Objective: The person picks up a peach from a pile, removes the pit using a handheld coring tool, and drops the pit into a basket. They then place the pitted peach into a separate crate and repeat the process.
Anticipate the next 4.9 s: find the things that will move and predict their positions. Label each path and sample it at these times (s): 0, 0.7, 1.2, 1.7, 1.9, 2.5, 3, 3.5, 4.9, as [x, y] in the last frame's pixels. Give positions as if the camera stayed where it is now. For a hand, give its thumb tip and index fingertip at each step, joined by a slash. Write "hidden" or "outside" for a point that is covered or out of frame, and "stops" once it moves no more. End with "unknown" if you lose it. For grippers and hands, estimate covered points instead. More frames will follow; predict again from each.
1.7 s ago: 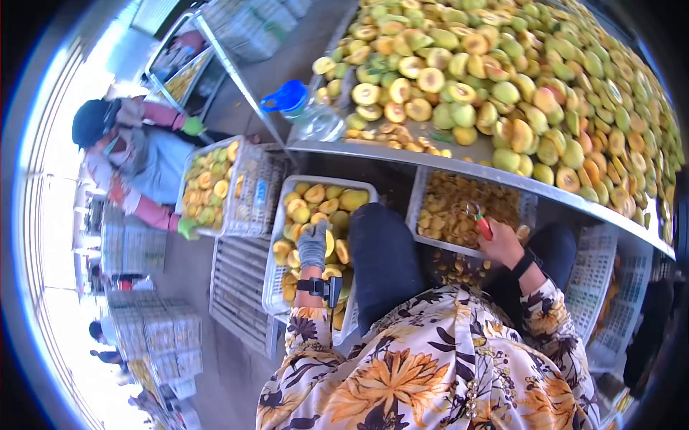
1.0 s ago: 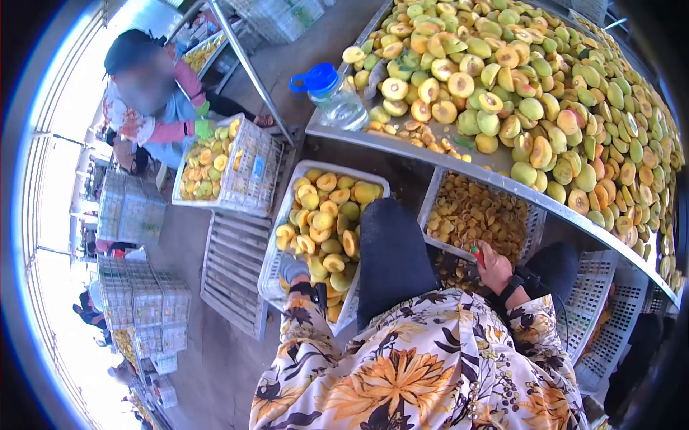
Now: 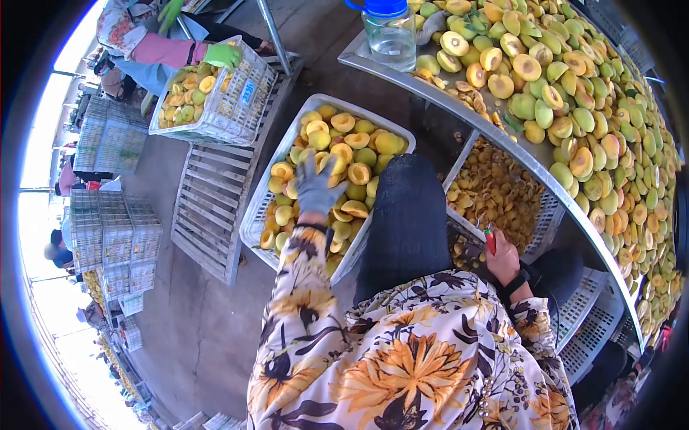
red-handled coring tool: [490, 240] [482, 239] [524, 254] [550, 244] [554, 194] [533, 187] [558, 182] [516, 209] [503, 220]
yellow peach half: hidden hidden hidden [494, 66] [527, 175] [495, 156] [530, 171] [474, 178] hidden
left hand: [342, 185]/[333, 157] [279, 198]/[268, 190] [465, 49]/[457, 20] [499, 70]/[501, 49] [529, 173]/[534, 135] [474, 110]/[500, 134] [529, 155]/[531, 156] [467, 150]/[477, 159] [245, 193]/[263, 185]
right hand: [488, 244]/[492, 230] [481, 249]/[487, 230] [513, 263]/[533, 241] [533, 253]/[549, 239] [539, 211]/[547, 189] [517, 194]/[530, 180] [541, 182]/[541, 178] [505, 219]/[514, 208] [495, 228]/[503, 224]

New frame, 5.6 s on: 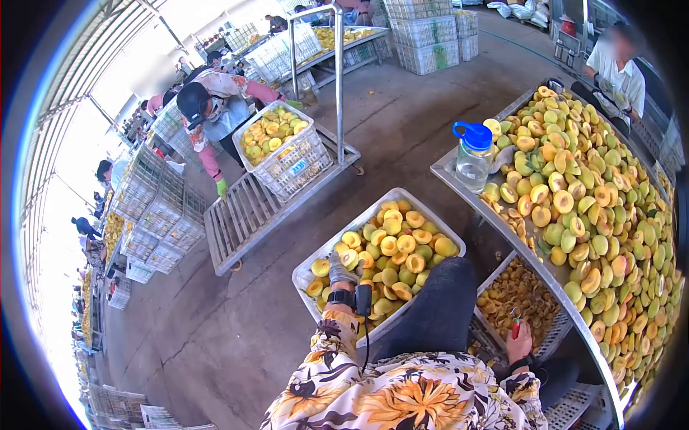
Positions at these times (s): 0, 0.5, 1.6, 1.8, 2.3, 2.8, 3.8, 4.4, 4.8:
red-handled coring tool: [516, 327] [514, 328] [518, 301] [520, 298] [539, 321] [531, 326] [540, 324] [529, 326] [530, 323]
yellow peach half: [347, 259] [351, 250] [451, 228] [500, 257] [546, 299] [544, 309] [550, 306] [543, 311] [542, 308]
left hand: [331, 250]/[346, 251] [335, 243]/[348, 243] [434, 206]/[457, 217] [494, 230]/[510, 242] [547, 280]/[551, 277] [551, 292]/[553, 289] [554, 286]/[556, 287] stops
right hand: [511, 331]/[520, 321] [510, 332]/[517, 322] [507, 309]/[518, 299] [509, 308]/[521, 296] [529, 328]/[537, 329] [523, 336]/[530, 333] [531, 333]/[539, 331] [522, 337]/[529, 332] [520, 337]/[523, 332]

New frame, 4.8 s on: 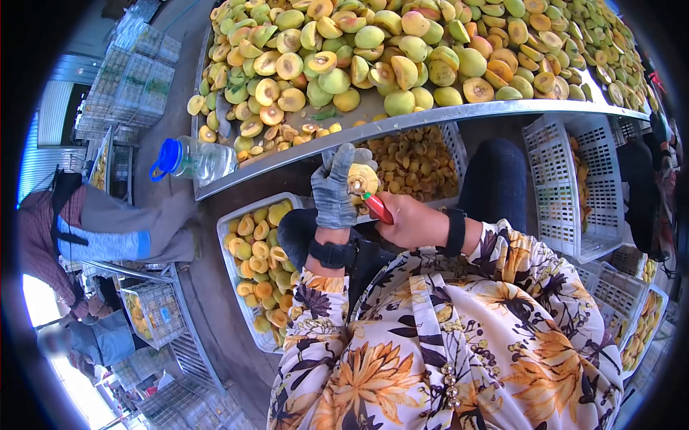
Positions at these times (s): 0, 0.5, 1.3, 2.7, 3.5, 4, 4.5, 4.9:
red-handled coring tool: [374, 203] [369, 207] [365, 212] [420, 192] [390, 175] [351, 175] [367, 182] [372, 187]
yellow peach half: [267, 91] [267, 91] [267, 91] [267, 91] [267, 119] [320, 157] [346, 162] [350, 166]
left hand: [346, 149]/[355, 151] [340, 154]/[355, 156] [335, 149]/[364, 165] [262, 127]/[245, 114] [283, 129]/[273, 118] [278, 137]/[310, 133] [311, 148]/[334, 134] [316, 145]/[345, 139]
right hand: [380, 227]/[379, 219] [375, 233]/[368, 225] [370, 245]/[362, 239] [417, 207]/[419, 181] [387, 190]/[386, 165] [356, 193]/[363, 176] [368, 201]/[377, 186] [374, 205]/[379, 193]

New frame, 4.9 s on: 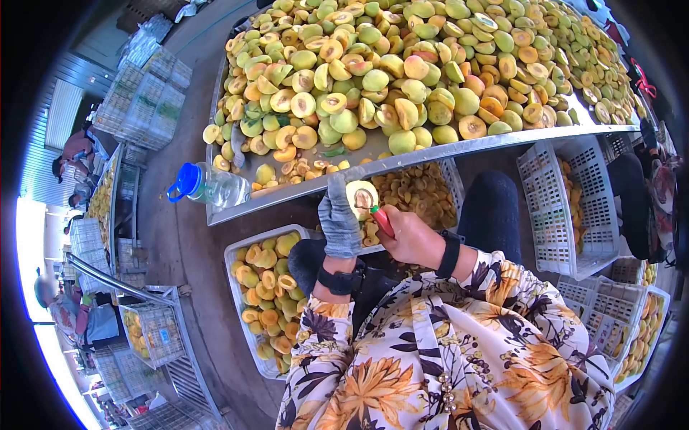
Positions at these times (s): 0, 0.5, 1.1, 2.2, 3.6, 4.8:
red-handled coring tool: [379, 217] [374, 224] [366, 230] [395, 221] [367, 202] [369, 224]
yellow peach half: [361, 199] [355, 210] [355, 211] [268, 281] hidden hidden
yellow-green peach half: [265, 173] [265, 173] [265, 173] [265, 173] [349, 181] [360, 205]
left hand: [332, 179]/[356, 175] [337, 191]/[353, 182] [350, 189]/[357, 187] [263, 266]/[254, 262] [322, 168]/[342, 157] [351, 184]/[361, 184]
right hand: [381, 233]/[385, 223] [376, 243]/[377, 235] [371, 254]/[370, 248] [396, 235]/[393, 225] [367, 218]/[374, 205] [374, 251]/[374, 247]

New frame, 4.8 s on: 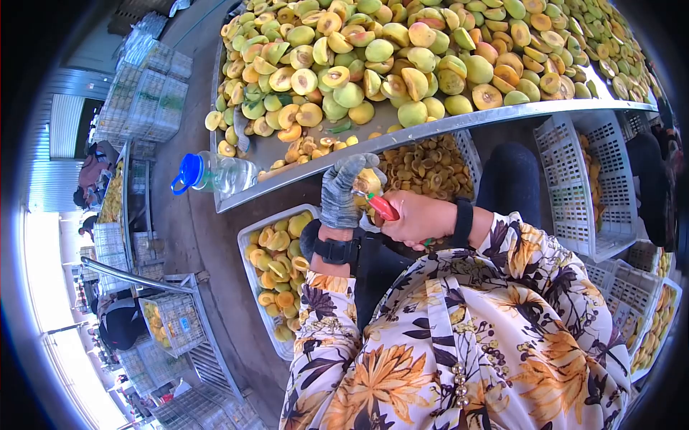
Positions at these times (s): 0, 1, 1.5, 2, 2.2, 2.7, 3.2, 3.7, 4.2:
red-handled coring tool: [378, 204] [408, 162] [380, 189] [380, 196] [385, 186] [391, 188] [413, 189] [408, 196] [425, 179]
yellow peach half: hidden [343, 184] [357, 178] [356, 173] [363, 164] [373, 163] [359, 145] hidden hidden
left hand: [356, 163]/[369, 161] [305, 169]/[340, 159] [321, 166]/[349, 155] [330, 160]/[351, 151] [326, 151]/[359, 142] [349, 146]/[369, 141] [322, 130]/[349, 122] [274, 228]/[262, 224] [292, 114]/[280, 101]
right hand: [385, 233]/[385, 229] [396, 179]/[398, 161] [383, 206]/[389, 193] [383, 213]/[387, 204] [393, 199]/[396, 189] [396, 211]/[399, 206] [427, 199]/[424, 191] [422, 204]/[421, 199] [426, 189]/[429, 176]

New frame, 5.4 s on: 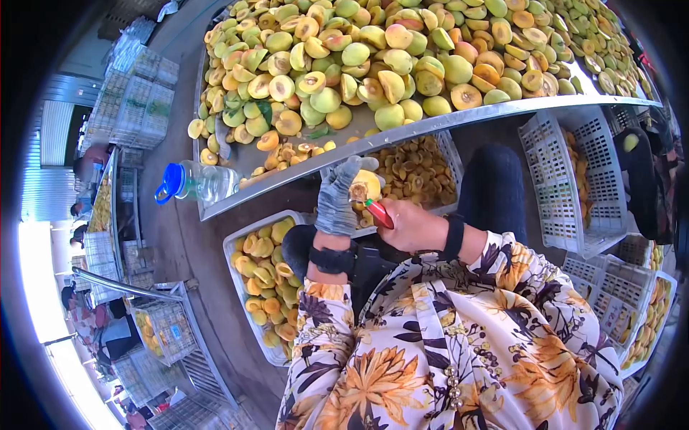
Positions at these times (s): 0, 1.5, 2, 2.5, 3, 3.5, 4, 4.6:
red-handled coring tool: [377, 211] [353, 178] [327, 199] [343, 225] [378, 196] [400, 165] [358, 180] [377, 193]
yellow peach half: [365, 187] [327, 176] [289, 213] [313, 229] hidden hidden hidden hidden
orange peach half: [268, 140] [268, 140] [268, 140] [268, 140] [268, 140] [269, 137] [330, 174] [359, 173]
left hand: [347, 161]/[362, 162] [314, 169]/[313, 161] [272, 214]/[273, 199] [304, 225]/[298, 214] [241, 206]/[231, 204] [275, 143]/[253, 135] [305, 166]/[318, 159] [335, 163]/[341, 149]
right hand: [381, 228]/[382, 223] [337, 203]/[344, 195] [321, 219]/[322, 201] [342, 248]/[344, 243] [382, 202]/[376, 189] [393, 185]/[400, 153] [361, 197]/[366, 179] [386, 208]/[393, 201]

